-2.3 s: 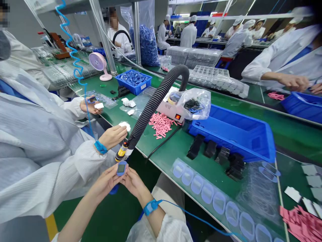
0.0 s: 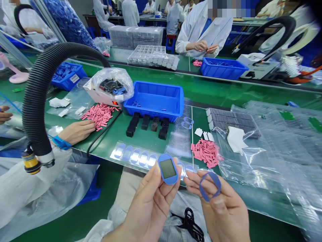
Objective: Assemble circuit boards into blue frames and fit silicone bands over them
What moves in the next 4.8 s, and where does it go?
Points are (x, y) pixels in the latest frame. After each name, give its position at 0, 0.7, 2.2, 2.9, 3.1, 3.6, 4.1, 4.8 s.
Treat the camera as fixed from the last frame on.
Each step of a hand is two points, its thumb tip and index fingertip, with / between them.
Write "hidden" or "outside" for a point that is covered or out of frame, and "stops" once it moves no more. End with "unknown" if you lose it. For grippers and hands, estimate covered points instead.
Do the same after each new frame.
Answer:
blue frame with LCD and white backing: (168, 169) (171, 171) (185, 198) (184, 183) (183, 183) (178, 178) (177, 175) (177, 183)
thin translucent blue oval band: (210, 186) (179, 177) hidden hidden hidden hidden hidden hidden
left hand: (159, 164)/(166, 159) (169, 177)/(172, 167) (204, 212)/(196, 196) (169, 181)/(181, 183) (171, 182)/(181, 183) (174, 180)/(173, 181) (172, 178)/(175, 177) (172, 184)/(179, 177)
right hand: (209, 196)/(203, 175) (178, 184)/(186, 163) (188, 193)/(183, 190) (177, 186)/(186, 170) (183, 181)/(186, 173) (185, 183)/(184, 179) (177, 183)/(181, 171) (187, 185)/(179, 178)

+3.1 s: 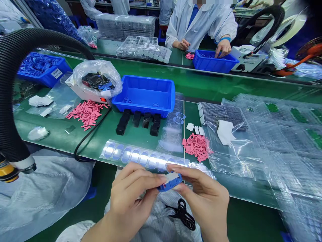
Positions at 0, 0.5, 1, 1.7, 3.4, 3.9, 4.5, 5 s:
blue frame with LCD and white backing: (170, 182) (166, 177) (166, 173) (166, 181) hidden hidden (167, 173) (164, 183)
green circuit board: hidden hidden hidden hidden hidden (252, 103) (184, 148) (178, 166)
left hand: (159, 182)/(167, 183) (162, 179)/(161, 180) (161, 176)/(162, 176) (161, 183)/(167, 176) unknown
right hand: (171, 180)/(174, 171) (174, 180)/(172, 177) (166, 180)/(169, 169) (176, 182)/(167, 176) (262, 102)/(263, 100) (255, 97)/(259, 95) (187, 145)/(181, 141) (182, 173)/(175, 159)

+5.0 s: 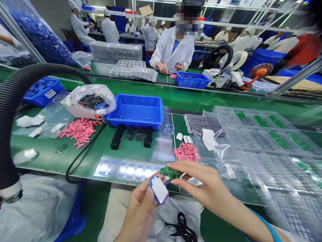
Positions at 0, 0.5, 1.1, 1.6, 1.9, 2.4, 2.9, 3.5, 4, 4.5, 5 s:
blue frame with LCD and white backing: (159, 190) (159, 189) (161, 188) (161, 187) (161, 187) (166, 185) (171, 196) (171, 190) (167, 181) (186, 99) (198, 101)
green circuit board: (170, 173) (172, 184) (164, 188) (165, 187) (164, 187) (166, 188) (171, 199) (169, 198) (167, 188) (186, 98) (198, 100)
left hand: (152, 186)/(156, 174) (157, 192)/(157, 175) (165, 197)/(159, 178) (167, 198)/(160, 178) (168, 197)/(159, 180) (163, 192)/(164, 182) (166, 202)/(170, 188) (170, 216)/(168, 187) (168, 199)/(166, 179) (150, 165)/(149, 154) (152, 168)/(154, 162)
right hand: (174, 179)/(167, 167) (181, 191)/(174, 175) (177, 196)/(168, 181) (177, 197)/(167, 178) (177, 197)/(167, 182) (173, 194)/(171, 178) (174, 197)/(171, 191) (177, 199)/(172, 187) (176, 197)/(169, 180) (183, 111)/(185, 106) (188, 118)/(190, 114)

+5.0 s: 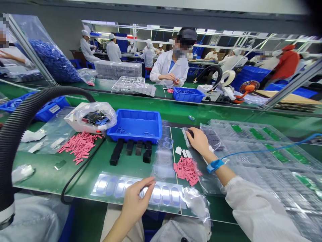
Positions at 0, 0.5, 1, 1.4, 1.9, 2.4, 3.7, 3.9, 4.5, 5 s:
dark square LCD panel: (190, 134) (157, 159) (149, 157) (149, 157) (165, 183) (186, 233) (176, 213) (174, 213) (188, 230) outside
left hand: (152, 185)/(154, 179) (155, 189)/(159, 190) (158, 194)/(162, 187) (149, 191)/(154, 187) (151, 197)/(160, 194) outside/(191, 222) (177, 216)/(175, 202) (175, 215)/(175, 203) (191, 234)/(186, 213) (189, 239)/outside
right hand: (187, 132)/(189, 128) (148, 162)/(154, 163) (147, 159)/(152, 159) (149, 159)/(153, 159) (168, 179)/(167, 182) (199, 223)/(196, 231) (206, 204)/(208, 210) (200, 199)/(200, 197) (186, 232)/(183, 218) outside/(203, 236)

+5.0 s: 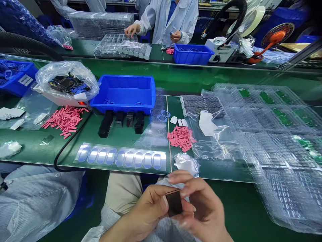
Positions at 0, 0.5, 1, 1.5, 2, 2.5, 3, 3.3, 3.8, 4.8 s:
dark square LCD panel: (174, 203) (173, 196) (175, 197) (164, 178) (160, 168) (166, 198) (184, 152) (186, 150) (188, 150) (189, 149)
left hand: (168, 202)/(187, 204) (174, 205)/(182, 185) (179, 205)/(183, 184) (163, 177)/(166, 168) (160, 175)/(161, 161) (160, 185)/(171, 167) (121, 98)/(119, 100) (133, 96)/(133, 94) (134, 95)/(133, 92) (140, 97)/(141, 93)
right hand: (184, 214)/(184, 198) (183, 186)/(181, 192) (183, 185)/(181, 192) (193, 185)/(190, 189) (186, 171)/(181, 165) (174, 203)/(168, 185) (187, 156)/(187, 149) (189, 155)/(189, 148) (191, 155)/(192, 148) (192, 153)/(194, 148)

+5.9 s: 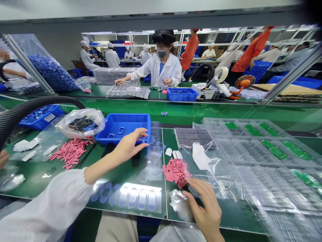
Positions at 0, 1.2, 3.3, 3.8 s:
dark square LCD panel: (184, 187) (163, 211) hidden (142, 239)
blue plastic frame: (146, 139) (163, 212) hidden (143, 239)
left hand: (146, 142)/(146, 130) (160, 229)/(145, 181) unknown
right hand: (187, 190)/(187, 183) (171, 221)/(169, 199) outside/(154, 233) (189, 216)/(186, 218)

